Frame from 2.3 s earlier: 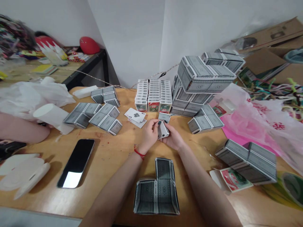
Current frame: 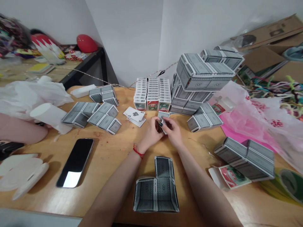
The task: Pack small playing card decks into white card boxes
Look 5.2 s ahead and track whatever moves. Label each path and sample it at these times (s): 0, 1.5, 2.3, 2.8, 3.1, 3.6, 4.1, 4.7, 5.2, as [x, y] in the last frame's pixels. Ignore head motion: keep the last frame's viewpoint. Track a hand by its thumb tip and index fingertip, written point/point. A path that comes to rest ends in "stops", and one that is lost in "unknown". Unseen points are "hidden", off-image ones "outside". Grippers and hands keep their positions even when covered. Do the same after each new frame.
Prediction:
right hand: [162, 125]/[163, 119] [165, 122]/[171, 117] [166, 123]/[171, 117] [164, 124]/[170, 117] [163, 125]/[171, 117] [162, 126]/[170, 118] [163, 126]/[170, 117] [163, 125]/[169, 118] [162, 126]/[168, 118]

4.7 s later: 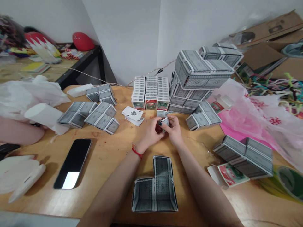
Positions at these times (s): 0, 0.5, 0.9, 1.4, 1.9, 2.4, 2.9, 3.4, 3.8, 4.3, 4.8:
left hand: [163, 131]/[162, 119] [162, 131]/[161, 120] [164, 128]/[165, 118] [159, 121]/[162, 116] [160, 125]/[161, 117] [162, 126]/[161, 117] [164, 130]/[163, 117] [164, 132]/[163, 117] [164, 132]/[164, 117] [161, 130]/[162, 117] [161, 129]/[162, 118]
right hand: [162, 124]/[168, 117] [161, 125]/[166, 117] [163, 123]/[170, 116] [159, 126]/[167, 115] [157, 129]/[165, 115] [165, 120]/[169, 115] [167, 121]/[168, 114] [167, 122]/[167, 114] [167, 121]/[167, 114] [165, 120]/[162, 117] [165, 122]/[163, 122]

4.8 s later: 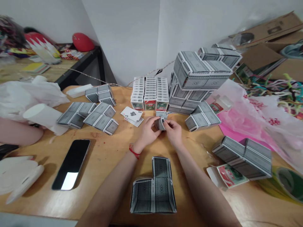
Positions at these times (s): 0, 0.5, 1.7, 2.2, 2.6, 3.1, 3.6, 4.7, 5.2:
left hand: [160, 130]/[161, 118] [161, 132]/[164, 120] [161, 133]/[163, 120] [158, 127]/[158, 117] [159, 129]/[161, 117] [158, 124]/[159, 120] [157, 125]/[157, 121] [158, 122]/[156, 128] [154, 120]/[154, 131]
right hand: [164, 122]/[162, 123] [164, 123]/[164, 126] [163, 125]/[164, 128] [161, 125]/[160, 128] [161, 125]/[159, 125] [157, 130]/[159, 128] stops

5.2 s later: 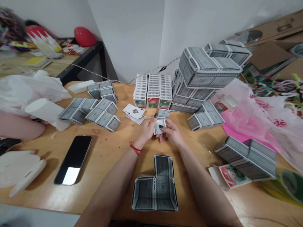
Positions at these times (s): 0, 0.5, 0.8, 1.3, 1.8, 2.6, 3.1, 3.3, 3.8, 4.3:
folded gray-backed playing cards: [160, 126] [162, 126] [161, 127] [160, 129] [161, 126] [162, 115] [162, 115] [162, 115] [162, 115] hidden
ace of spades playing card: [134, 112] [134, 112] [134, 112] [134, 112] [134, 112] [134, 112] [132, 110] [132, 110] [133, 110] [158, 112]
left hand: [157, 117]/[157, 129] [159, 119]/[161, 124] [159, 120]/[159, 126] [157, 117]/[156, 128] [158, 116]/[159, 126] [149, 116]/[148, 114] [143, 118]/[140, 109] [141, 117]/[141, 110] [141, 115]/[140, 113] [154, 120]/[156, 119]
right hand: [160, 127]/[161, 125] [165, 121]/[164, 128] [163, 123]/[164, 129] [165, 122]/[163, 132] [168, 119]/[164, 130] [163, 121]/[163, 116] [165, 120]/[169, 113] [165, 121]/[165, 117] [164, 121]/[163, 120] [170, 118]/[161, 122]

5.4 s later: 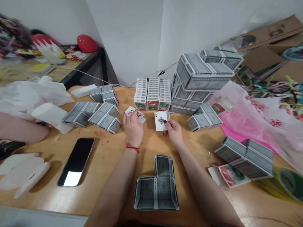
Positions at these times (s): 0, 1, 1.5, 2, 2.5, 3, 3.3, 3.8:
red jack playing card: [133, 113] [160, 122] [159, 121] [160, 121] [161, 120] stops
right hand: [165, 122]/[163, 122] [165, 121]/[164, 123] [165, 122]/[163, 123] [165, 122]/[165, 122] [166, 121]/[164, 120] [164, 122]/[164, 123] [170, 120]/[170, 120] [169, 121]/[167, 119]

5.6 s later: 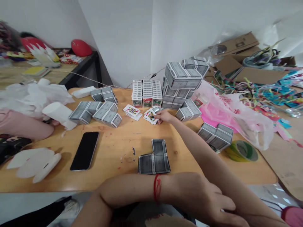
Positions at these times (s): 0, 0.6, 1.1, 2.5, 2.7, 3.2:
ace of spades playing card: [149, 119] [150, 115] [150, 114] [152, 112] [159, 110] [150, 115]
left hand: outside/[226, 224] [146, 153]/[147, 157] [96, 200]/[87, 208] [153, 115]/[152, 116] [154, 116]/[155, 118] [149, 114]/[150, 115]
right hand: [152, 118]/[156, 120] [151, 117]/[155, 120] [151, 117]/[156, 120] [159, 112]/[159, 111] [159, 112]/[160, 112] [158, 112]/[157, 115]

